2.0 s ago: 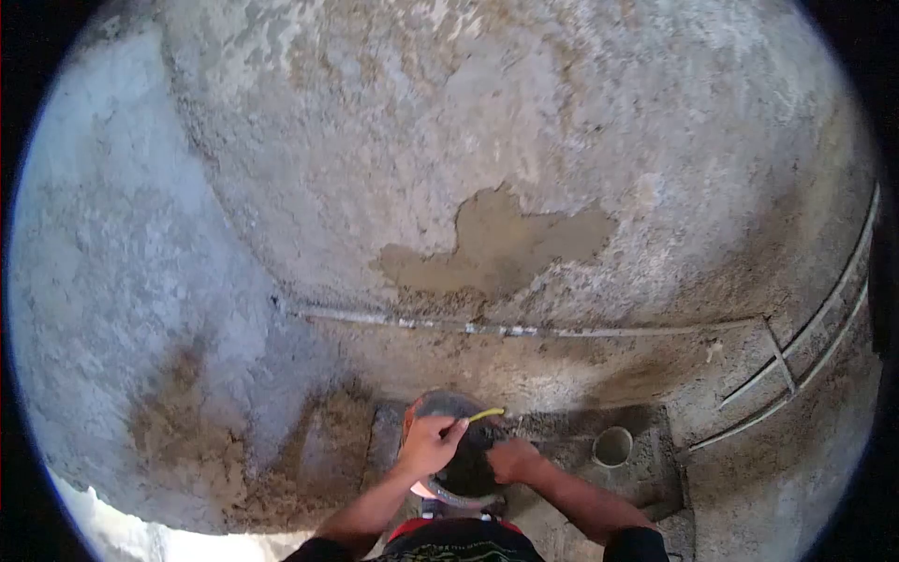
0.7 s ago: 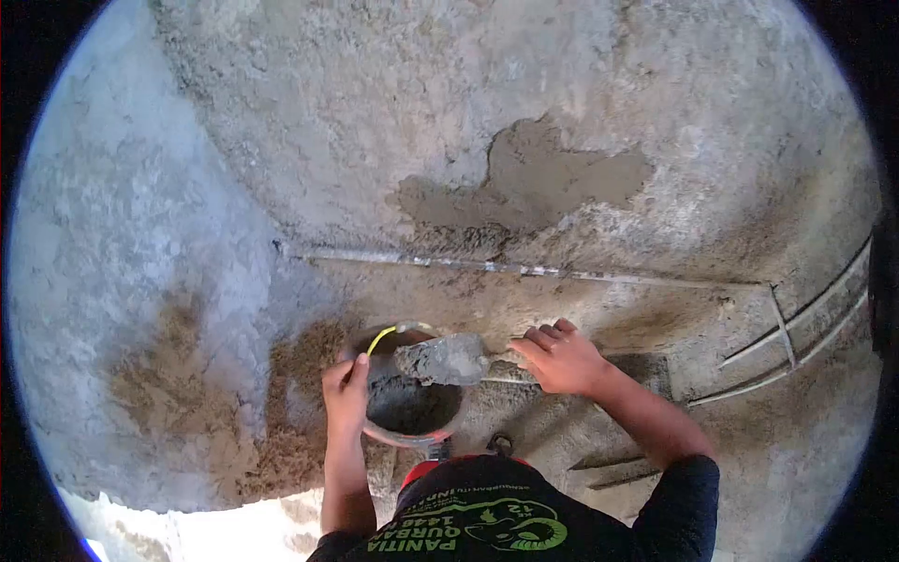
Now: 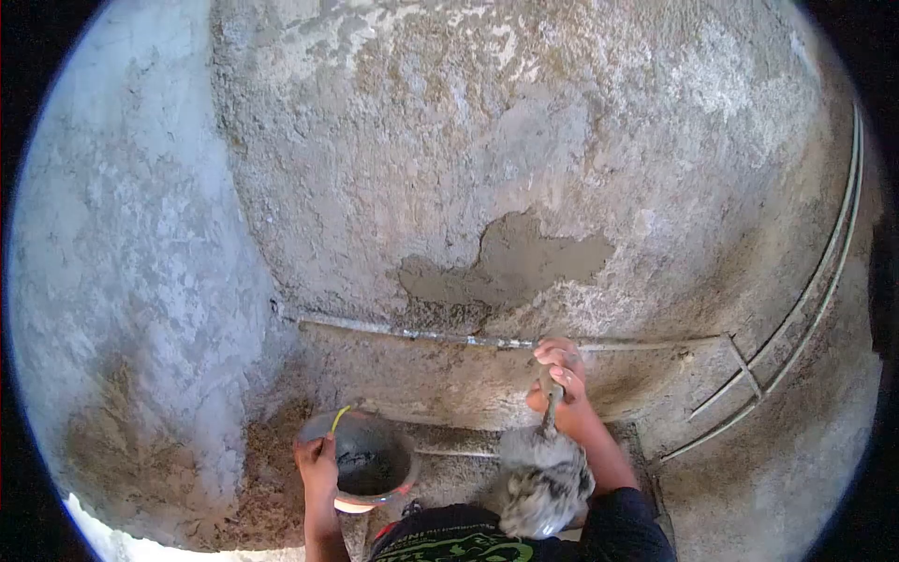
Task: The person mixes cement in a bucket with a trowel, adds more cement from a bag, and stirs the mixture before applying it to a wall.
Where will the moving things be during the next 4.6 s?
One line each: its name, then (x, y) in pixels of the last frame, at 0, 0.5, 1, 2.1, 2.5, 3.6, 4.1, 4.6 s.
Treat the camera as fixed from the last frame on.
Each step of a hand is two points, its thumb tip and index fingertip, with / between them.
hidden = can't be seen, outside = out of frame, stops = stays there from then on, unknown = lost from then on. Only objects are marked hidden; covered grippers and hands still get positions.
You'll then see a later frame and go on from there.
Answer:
orange cement bucket with yellow handle: (360, 459) (346, 472) (354, 468) (377, 468) (384, 475) (367, 473) (396, 466) (386, 455)
pointed metal trowel: (542, 457) (471, 438) (484, 339) (503, 241) (503, 220) (519, 267) (511, 238) (500, 402)
left hand: (329, 440)/(330, 457) (311, 449)/(313, 468) (320, 451)/(320, 466) (338, 446)/(340, 465) (347, 449)/(350, 467) (330, 447)/(334, 467) (351, 446)/(353, 463) (354, 434)/(355, 450)
right hand: (528, 394)/(544, 369) (478, 469)/(482, 468) (501, 392)/(511, 390) (529, 288)/(533, 273) (534, 271)/(539, 255) (516, 325)/(529, 312) (534, 282)/(544, 273) (525, 432)/(529, 416)

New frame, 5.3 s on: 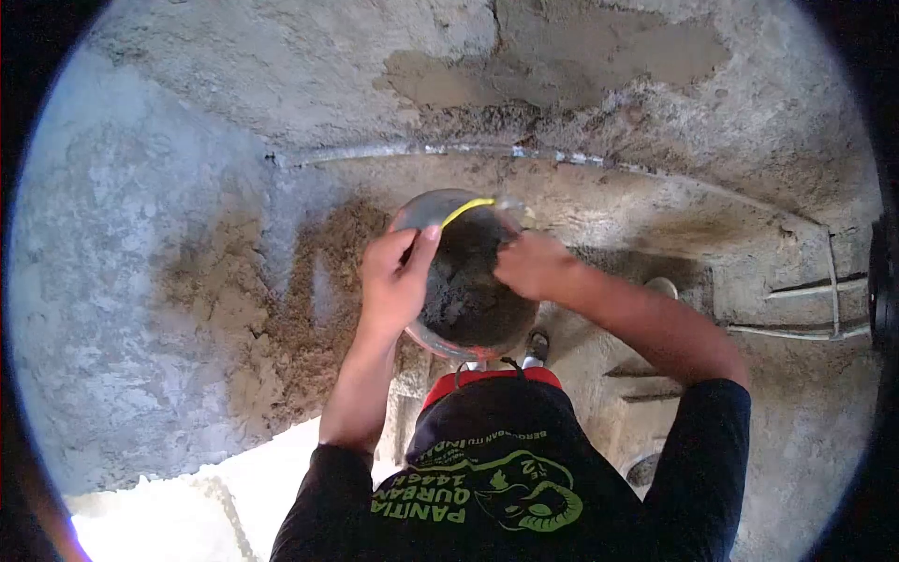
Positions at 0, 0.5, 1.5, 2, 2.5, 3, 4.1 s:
orange cement bucket with yellow handle: (464, 277) (493, 320) (454, 277) (398, 305) (362, 326) (356, 342) (378, 347)
pointed metal trowel: (480, 274) (496, 339) (530, 273) (582, 374) (574, 424) (503, 127) outside
left hand: (433, 233)/(419, 261) (492, 234)/(467, 263) (407, 227)/(402, 270) (342, 261)/(344, 307) (311, 293)/(322, 323) (304, 315)/(314, 340) (331, 323)/(339, 350)
right hand: (514, 279)/(517, 278) (544, 348)/(539, 335) (628, 290)/(616, 262) (632, 275)/(646, 254) (578, 264)/(645, 276) (511, 201)/(521, 173) (546, 4)/outside

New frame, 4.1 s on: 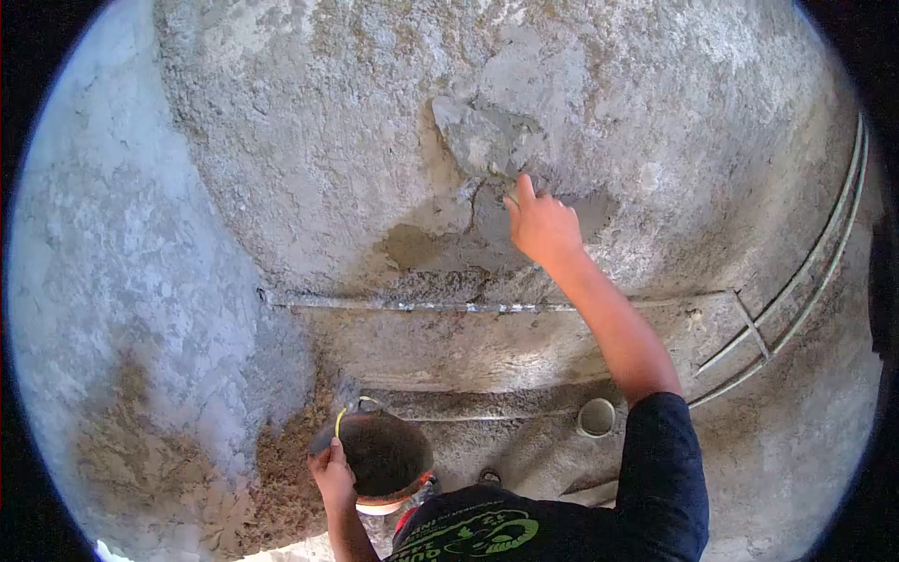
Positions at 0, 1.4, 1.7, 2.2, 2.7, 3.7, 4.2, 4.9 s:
orange cement bucket with yellow handle: (377, 458) (372, 460) (378, 460) (371, 447) (354, 454) (400, 441) (437, 420) (506, 383)
pointed metal trowel: (480, 146) (508, 222) (450, 161) (511, 199) (498, 179) (555, 293) (551, 367) (578, 472)
left hand: (332, 437)/(340, 461) (328, 446)/(335, 468) (340, 439)/(346, 460) (328, 434)/(330, 455) (317, 437)/(324, 448) (359, 422)/(365, 440) (399, 403)/(398, 424) (476, 362)/(474, 387)
right hand: (511, 203)/(526, 183) (543, 273)/(552, 250) (488, 226)/(500, 203) (501, 247)/(523, 240) (500, 242)/(518, 229) (547, 342)/(561, 332) (580, 399)/(556, 415) (599, 488)/(603, 482)

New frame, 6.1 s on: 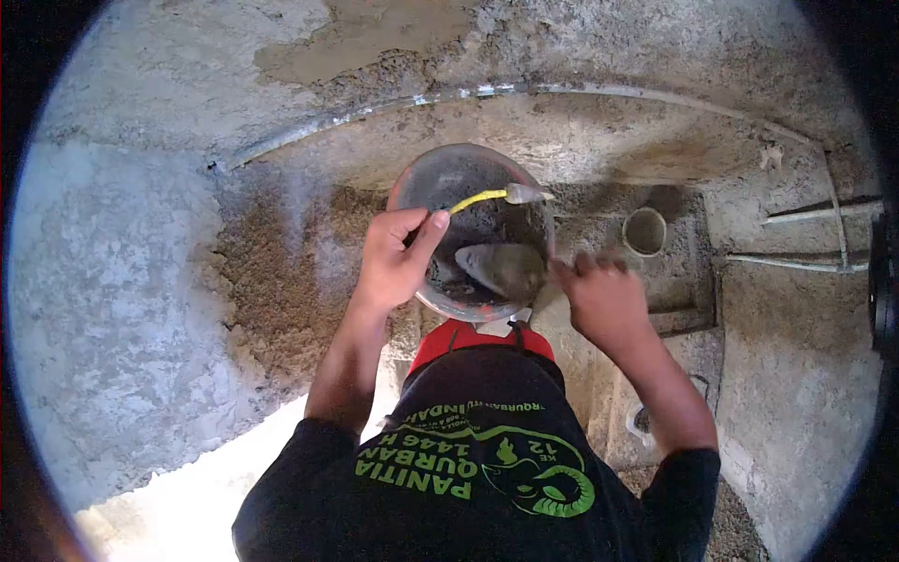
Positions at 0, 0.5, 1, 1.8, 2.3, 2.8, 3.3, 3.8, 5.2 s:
orange cement bucket with yellow handle: (472, 233) (472, 266) (450, 244) (340, 278) (287, 312) (306, 296) stops
pointed metal trowel: (508, 271) (483, 304) (474, 280) (569, 436) (402, 185) (334, 95) outside outside outside
left hand: (442, 216)/(418, 245) (475, 192)/(455, 215) (415, 219)/(400, 257) (306, 266)/(316, 284) (249, 304)/(261, 322) (253, 294)/(261, 314) (263, 296)/(270, 314) (270, 300)/(279, 320) (275, 293)/(287, 311)
right hand: (572, 292)/(570, 276) (543, 310)/(526, 290) (554, 299)/(543, 262) (516, 251)/(542, 179) (412, 240)/(430, 228) (345, 179)/(366, 170) (353, 42)/(378, 22) (327, 11)/outside (272, 3)/outside

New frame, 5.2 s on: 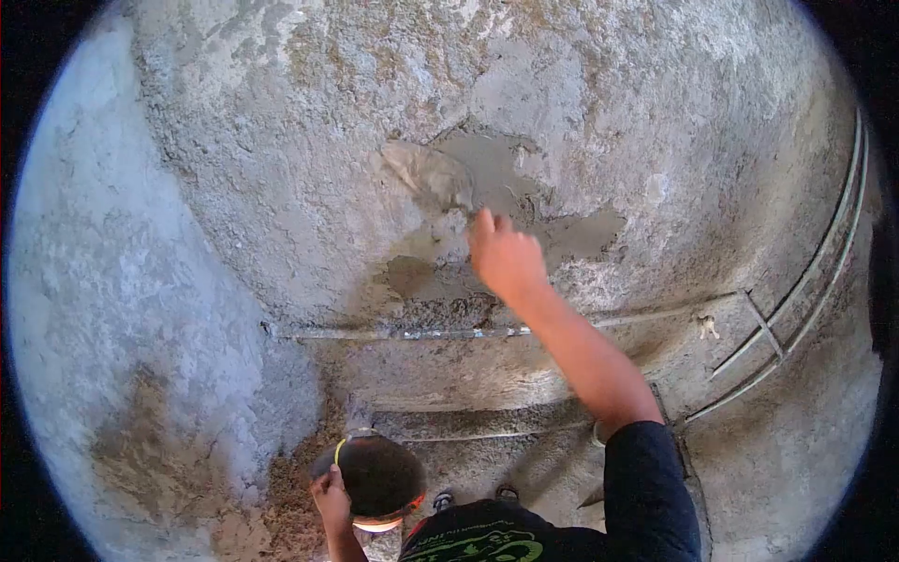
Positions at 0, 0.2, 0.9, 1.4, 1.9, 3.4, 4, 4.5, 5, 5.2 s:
orange cement bucket with yellow handle: (372, 479) (377, 479) (367, 484) (387, 482) (401, 475) (514, 442) (516, 441) (512, 455) (488, 435) (461, 438)
pointed metal trowel: (435, 180) (479, 165) (502, 235) (517, 277) (571, 499) (575, 428) (525, 443) (513, 477) (542, 442) (563, 422)
left hand: (331, 467)/(341, 486) (334, 466)/(344, 485) (331, 469)/(332, 478) (342, 468)/(349, 489) (366, 459)/(370, 477) (495, 417)/(486, 436) (504, 414)/(487, 438) (503, 406)/(488, 427) (461, 421)/(460, 448) (432, 422)/(433, 446)
right hand: (470, 238)/(487, 226) (495, 229)/(516, 225) (504, 301)/(519, 295) (553, 319)/(562, 300) (562, 508)/(568, 507) (596, 464)/(605, 446) (557, 441)/(555, 438) (554, 461)/(545, 457) (607, 433)/(598, 417) (629, 401)/(625, 381)

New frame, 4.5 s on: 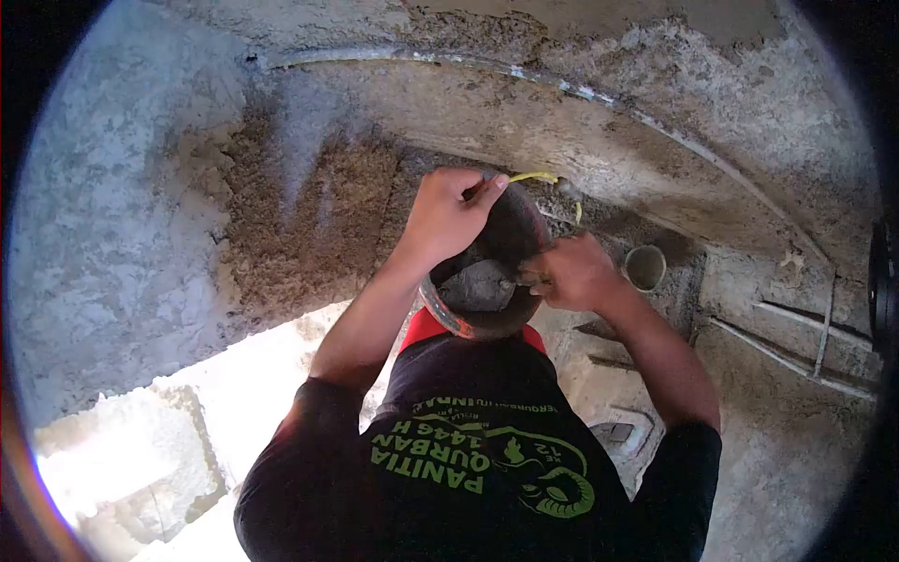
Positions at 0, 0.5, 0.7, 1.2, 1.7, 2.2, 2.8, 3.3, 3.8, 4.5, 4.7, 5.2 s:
orange cement bucket with yellow handle: (486, 260) (457, 217) (432, 206) (374, 243) (340, 237) (346, 237) (350, 232) (343, 242) (357, 235) (377, 213) (398, 217) (531, 205)
pointed metal trowel: (486, 287) (541, 257) (570, 254) (676, 0) (494, 172) hidden outside outside outside (471, 232) (479, 230) (530, 228)
left hand: (500, 180)/(468, 203) (423, 184)/(411, 224) (396, 174)/(392, 208) (340, 200)/(339, 227) (303, 207)/(310, 232) (301, 205)/(301, 235) (300, 206)/(306, 228) (300, 213)/(301, 240) (311, 201)/(309, 231) (350, 180)/(339, 206) (377, 179)/(367, 205) (527, 176)/(498, 196)
right hand: (547, 291)/(538, 278) (630, 298)/(631, 269) (681, 289)/(696, 259) (652, 85)/(668, 79) (509, 246)/(527, 237) outside (628, 32)/(643, 25) (559, 6)/(591, 13) outside/(653, 10) (469, 296)/(489, 283) (496, 292)/(512, 279) (553, 250)/(557, 249)

